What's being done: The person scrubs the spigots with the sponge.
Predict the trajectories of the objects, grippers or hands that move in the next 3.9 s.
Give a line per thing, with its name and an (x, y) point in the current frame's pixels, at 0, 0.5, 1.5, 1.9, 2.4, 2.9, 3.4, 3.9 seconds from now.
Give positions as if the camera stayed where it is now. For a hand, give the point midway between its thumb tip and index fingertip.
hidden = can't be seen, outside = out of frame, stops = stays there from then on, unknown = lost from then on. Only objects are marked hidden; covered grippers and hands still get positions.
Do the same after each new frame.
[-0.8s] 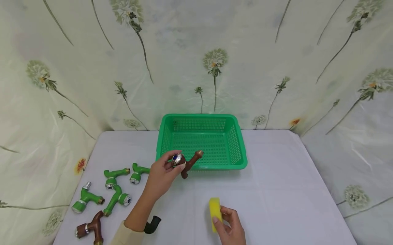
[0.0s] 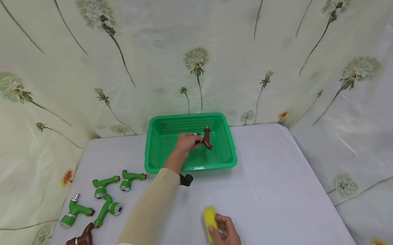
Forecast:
brown spigot: (205, 140) (212, 149) (216, 157) stops
left hand: (208, 135) (213, 145) (215, 155) (215, 150) (187, 132) (138, 166) (138, 176) (139, 179)

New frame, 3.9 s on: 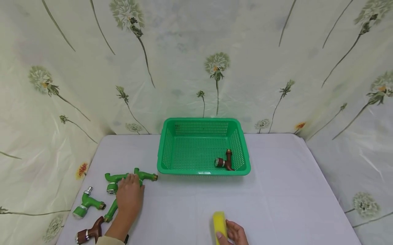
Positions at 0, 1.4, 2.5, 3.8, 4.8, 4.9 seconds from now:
green spigot: (142, 176) (175, 193) (184, 203) (190, 216) (191, 218) (191, 219)
yellow sponge: (220, 227) (188, 207) (200, 208) (206, 206) (207, 218) (207, 219)
left hand: (150, 178) (180, 196) (192, 207) (197, 213) stops
right hand: (227, 222) (196, 206) (206, 207) (212, 205) (216, 209) (215, 210)

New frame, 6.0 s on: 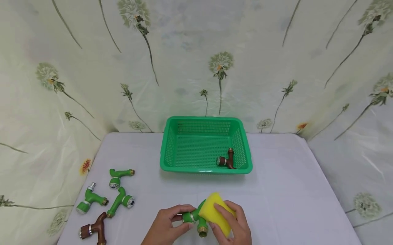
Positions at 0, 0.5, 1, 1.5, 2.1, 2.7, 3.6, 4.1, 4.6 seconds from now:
yellow sponge: (216, 212) (215, 210) (215, 210) (220, 209) (213, 215) (210, 222) (220, 210) (208, 221) (213, 224)
right hand: (220, 210) (218, 207) (218, 209) (221, 207) (217, 213) (214, 220) (222, 207) (212, 219) (215, 220)

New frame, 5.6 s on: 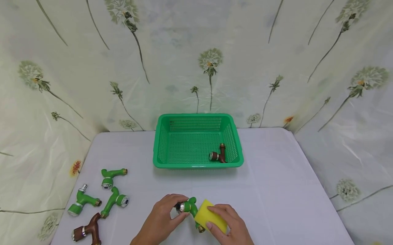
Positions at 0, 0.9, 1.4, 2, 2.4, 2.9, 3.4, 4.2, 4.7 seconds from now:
green spigot: (191, 208) (182, 215) (180, 214) (182, 218) (181, 221) (177, 219) (180, 226) (182, 228) (186, 226)
yellow sponge: (209, 216) (202, 218) (196, 223) (202, 224) (202, 221) (194, 223) (200, 223) (204, 225) (211, 217)
right hand: (214, 211) (205, 211) (198, 222) (204, 220) (203, 218) (196, 220) (203, 221) (203, 218) (210, 208)

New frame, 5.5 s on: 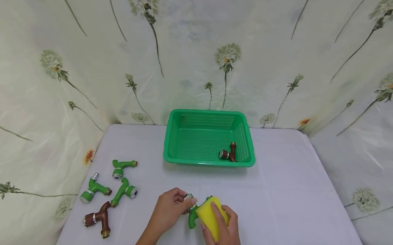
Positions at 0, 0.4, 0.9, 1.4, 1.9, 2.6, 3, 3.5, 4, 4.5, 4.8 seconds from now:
green spigot: (193, 212) (195, 205) (197, 205) (196, 203) (195, 202) (194, 198) (192, 199) (191, 198) (194, 207) (195, 211) (197, 211)
yellow sponge: (211, 215) (203, 225) (201, 226) (209, 216) (199, 221) (199, 216) (194, 224) (194, 225) (214, 204) (213, 202) (216, 199)
left hand: (200, 196) (197, 191) (198, 191) (197, 190) (196, 191) (195, 191) (193, 190) (192, 189) (198, 195) (204, 200) (206, 203)
right hand: (213, 212) (208, 219) (206, 219) (212, 212) (201, 218) (200, 216) (197, 224) (197, 222) (217, 200) (214, 199) (218, 198)

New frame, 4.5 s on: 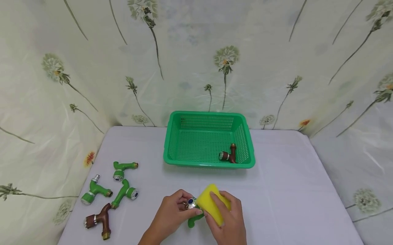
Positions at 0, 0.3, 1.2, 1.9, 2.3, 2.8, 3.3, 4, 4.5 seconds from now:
green spigot: (195, 212) (197, 212) (197, 209) (196, 173) (202, 140) (210, 144) (213, 151) (215, 155) (215, 155)
yellow sponge: (212, 203) (216, 200) (215, 200) (239, 216) stops
left hand: (203, 201) (205, 204) (209, 204) (198, 163) (204, 135) (211, 139) (213, 144) (216, 153) (213, 149)
right hand: (214, 200) (217, 199) (218, 200) (243, 208) stops

